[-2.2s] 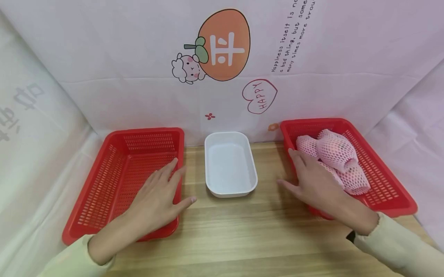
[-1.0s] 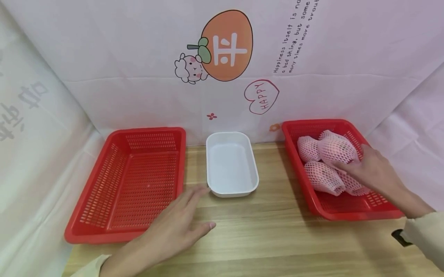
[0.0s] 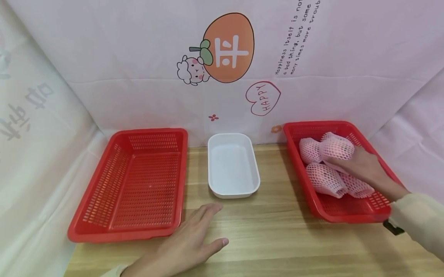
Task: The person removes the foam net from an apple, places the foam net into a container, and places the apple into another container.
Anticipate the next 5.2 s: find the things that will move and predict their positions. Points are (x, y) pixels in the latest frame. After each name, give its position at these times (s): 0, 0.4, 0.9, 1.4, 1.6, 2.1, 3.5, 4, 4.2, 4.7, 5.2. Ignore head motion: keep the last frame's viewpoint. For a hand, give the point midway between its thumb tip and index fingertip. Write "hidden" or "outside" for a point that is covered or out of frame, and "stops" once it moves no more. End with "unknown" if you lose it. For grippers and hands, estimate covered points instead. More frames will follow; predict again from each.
red apple: (337, 148) (337, 148) (335, 147) (318, 149) (308, 153) (277, 176) (239, 223) (240, 224) (240, 225) (240, 224) (241, 220)
white foam net: (337, 148) (337, 147) (334, 147) (317, 149) (306, 153) (275, 176) (237, 223) (238, 224) (238, 225) (238, 224) (239, 220)
left hand: (230, 221) (229, 224) (225, 224) (223, 225) (221, 225) (221, 226) (218, 222) stops
right hand: (340, 158) (339, 157) (338, 154) (323, 151) (311, 155) (281, 178) (245, 222) stops

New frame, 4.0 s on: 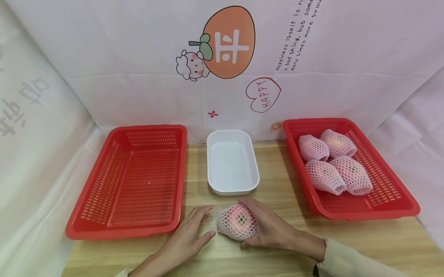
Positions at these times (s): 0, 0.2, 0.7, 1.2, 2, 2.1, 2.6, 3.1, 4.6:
red apple: (239, 222) (240, 222) (240, 221) (240, 217) (242, 217) (242, 217) (240, 219) (237, 221) (224, 221)
left hand: (218, 219) (219, 219) (219, 220) (219, 218) (223, 218) (224, 217) (226, 221) (232, 222) (227, 221)

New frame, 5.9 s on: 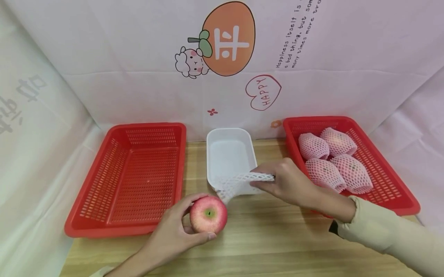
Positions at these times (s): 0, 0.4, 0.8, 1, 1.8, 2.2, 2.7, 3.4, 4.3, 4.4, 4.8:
red apple: (209, 215) (198, 206) (184, 189) (177, 179) (152, 148) (153, 144) (158, 144) (167, 146) stops
white foam net: (241, 184) (243, 156) (241, 136) (239, 130) (233, 128) (226, 137) (224, 143) (226, 146) (230, 148) stops
left hand: (218, 215) (208, 206) (192, 188) (183, 176) (157, 142) (159, 138) (169, 140) (172, 142) (171, 144) stops
right hand: (255, 183) (256, 156) (255, 136) (253, 130) (246, 125) (240, 133) (235, 138) (234, 139) (244, 135) (246, 135) (257, 132)

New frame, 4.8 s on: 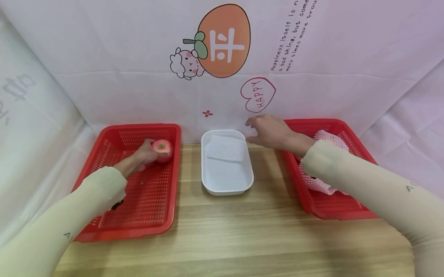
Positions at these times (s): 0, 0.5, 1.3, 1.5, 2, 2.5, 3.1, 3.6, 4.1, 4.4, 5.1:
red apple: (316, 181) (316, 181) (316, 181) (316, 181) (316, 181) (312, 170) (310, 169) (311, 165) (315, 150) (301, 149) (259, 178)
white foam net: (318, 182) (318, 182) (318, 182) (318, 182) (318, 182) (311, 170) (309, 169) (310, 165) (313, 150) (300, 149) (258, 178)
left hand: (165, 147) (165, 147) (160, 144) (159, 142) (161, 142) (159, 140) (161, 142) (162, 143) (168, 147) (173, 151) (190, 166)
right hand: (251, 134) (274, 134) (316, 162) (320, 171) (323, 178) (316, 178) (314, 175) (318, 174) (321, 152) (306, 153) (263, 180)

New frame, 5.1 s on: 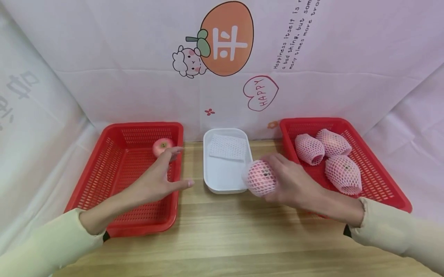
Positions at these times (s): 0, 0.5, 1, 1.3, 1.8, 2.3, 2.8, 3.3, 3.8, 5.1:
red apple: (263, 178) (233, 206) (230, 218) (229, 219) (229, 220) (233, 220) (233, 219) (231, 219) (234, 215) (235, 217)
white foam net: (262, 178) (233, 206) (230, 218) (228, 219) (228, 220) (233, 220) (232, 219) (230, 219) (233, 215) (234, 217)
left hand: (192, 165) (196, 171) (203, 182) (208, 194) (220, 212) (225, 219) (223, 218) (221, 216) (220, 215) (223, 213)
right hand: (265, 179) (240, 207) (236, 219) (234, 220) (233, 222) (240, 219) (239, 219) (236, 219) (238, 215) (240, 218)

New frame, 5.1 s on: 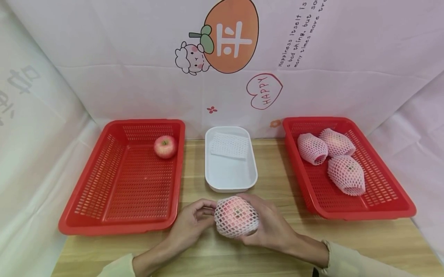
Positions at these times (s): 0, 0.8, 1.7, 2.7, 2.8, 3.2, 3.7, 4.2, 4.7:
red apple: (237, 216) (236, 218) (229, 217) (223, 209) (223, 209) (221, 209) (215, 207) (204, 200) (184, 181)
white foam net: (236, 216) (236, 219) (232, 218) (233, 211) (234, 211) (235, 209) (242, 203) (252, 180) (247, 155)
left hand: (225, 212) (230, 216) (231, 213) (225, 208) (225, 208) (225, 208) (222, 204) (212, 197) (190, 176)
right hand: (242, 217) (240, 218) (232, 215) (239, 211) (239, 211) (246, 209) (256, 200) (264, 177) (260, 152)

